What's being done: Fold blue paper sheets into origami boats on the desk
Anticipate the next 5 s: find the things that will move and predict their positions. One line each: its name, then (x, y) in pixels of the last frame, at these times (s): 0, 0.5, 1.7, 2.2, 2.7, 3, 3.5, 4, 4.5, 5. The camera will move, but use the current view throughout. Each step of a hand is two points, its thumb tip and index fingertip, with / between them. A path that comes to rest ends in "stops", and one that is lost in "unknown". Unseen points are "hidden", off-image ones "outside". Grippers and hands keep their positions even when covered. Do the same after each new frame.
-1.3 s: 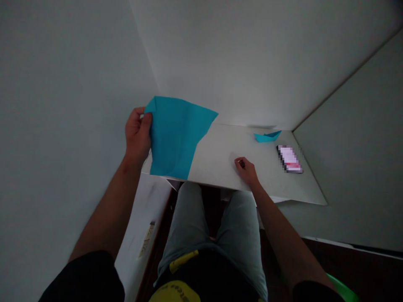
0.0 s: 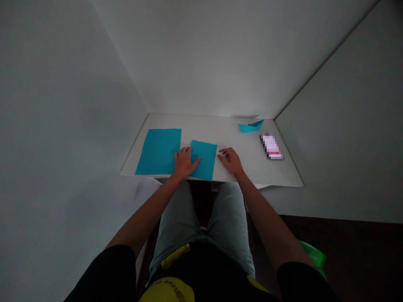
blue paper sheet: (202, 160) (204, 160) (203, 147) (214, 162) (213, 158) (213, 157) (213, 157) (215, 165) (216, 165) (216, 157)
left hand: (198, 158)/(192, 149) (201, 165)/(190, 153) (195, 144)/(196, 143) (210, 190)/(215, 188) (211, 168)/(210, 157) (209, 167)/(206, 151) (208, 168)/(203, 152) (194, 188)/(203, 165) (198, 169)/(202, 158) (209, 160)/(209, 150)
right hand: (218, 155)/(219, 153) (218, 155)/(220, 151) (231, 148)/(232, 144) (240, 149)/(236, 147) (218, 163)/(218, 153) (221, 160)/(221, 149) (216, 165)/(218, 152) (231, 193)/(227, 164) (231, 176)/(228, 169) (225, 162)/(224, 150)

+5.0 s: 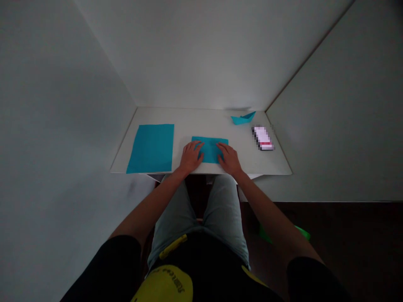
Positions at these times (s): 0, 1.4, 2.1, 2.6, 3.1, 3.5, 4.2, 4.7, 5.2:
blue paper sheet: (210, 150) (214, 162) (212, 162) (213, 159) (214, 158) (209, 171) (211, 161) stops
left hand: (202, 153)/(202, 143) (202, 177)/(200, 153) (197, 171)/(203, 161) (210, 161)/(205, 153) (208, 165)/(214, 161) (206, 164)/(210, 167) (203, 174)/(205, 167) (205, 168)/(204, 165) (203, 165)/(203, 159)
right hand: (219, 155)/(217, 143) (228, 176)/(223, 162) (224, 162)/(222, 157) (220, 162)/(221, 159) (216, 171)/(216, 166) (218, 167)/(214, 158) (216, 171)/(218, 159) (219, 166)/(218, 160) (222, 160)/(219, 156)

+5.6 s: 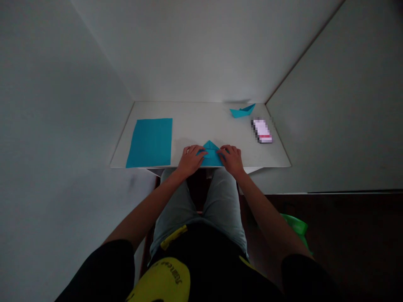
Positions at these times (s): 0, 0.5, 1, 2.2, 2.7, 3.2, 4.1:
blue paper sheet: (211, 154) (210, 157) (212, 155) (210, 162) (209, 162) (210, 162) (211, 166)
left hand: (203, 159)/(207, 153) (198, 168)/(202, 157) (196, 150)/(194, 149) (191, 164)/(195, 161) (194, 159)/(191, 148) (193, 160)/(192, 153) (194, 169)/(199, 163)
right hand: (219, 154)/(216, 152) (218, 171)/(215, 158) (226, 151)/(225, 147) (224, 168)/(220, 156) (226, 164)/(222, 161) (224, 160)/(223, 150) (226, 170)/(222, 163)

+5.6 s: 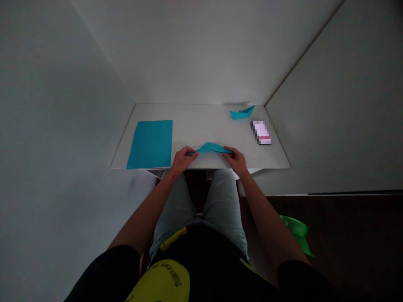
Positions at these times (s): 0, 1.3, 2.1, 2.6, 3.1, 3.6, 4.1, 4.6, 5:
blue paper sheet: (210, 148) (205, 153) (207, 158) (209, 158) (210, 154) (208, 145) (208, 149) stops
left hand: (198, 154)/(194, 152) (199, 160)/(199, 150) (203, 160)/(208, 151) (203, 159)/(205, 155) (203, 153)/(202, 151) (206, 157)/(207, 146) (210, 159)/(208, 146) (204, 154)/(206, 144) (201, 150)/(202, 149)
right hand: (222, 154)/(223, 148) (212, 160)/(205, 156) (214, 161)/(210, 154) (217, 160)/(214, 155) (218, 150)/(217, 149) (205, 150)/(209, 142) (206, 151)/(206, 144) (212, 151)/(209, 143) (214, 149)/(211, 148)

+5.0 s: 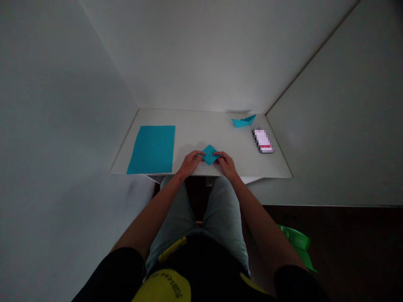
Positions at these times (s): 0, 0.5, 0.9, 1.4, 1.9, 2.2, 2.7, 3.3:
left hand: (203, 157)/(204, 155) (205, 155)/(205, 157) (199, 149)/(196, 153) (204, 155)/(199, 150) (197, 147)/(197, 153) (190, 143)/(197, 149) (190, 145)/(197, 150) (191, 146)/(198, 152)
right hand: (216, 156)/(213, 155) (213, 156)/(213, 159) (221, 152)/(222, 154) (220, 152)/(223, 153) (217, 152)/(218, 160) (222, 150)/(218, 156) (222, 166)/(223, 157) (221, 166)/(220, 163)

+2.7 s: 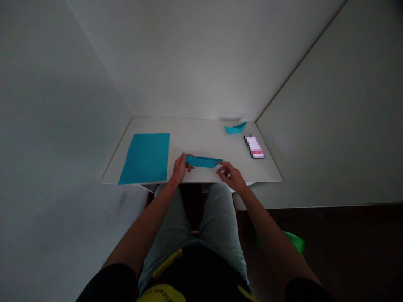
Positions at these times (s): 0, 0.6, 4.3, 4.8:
blue paper sheet: (203, 162) (204, 166) (230, 136) (230, 136)

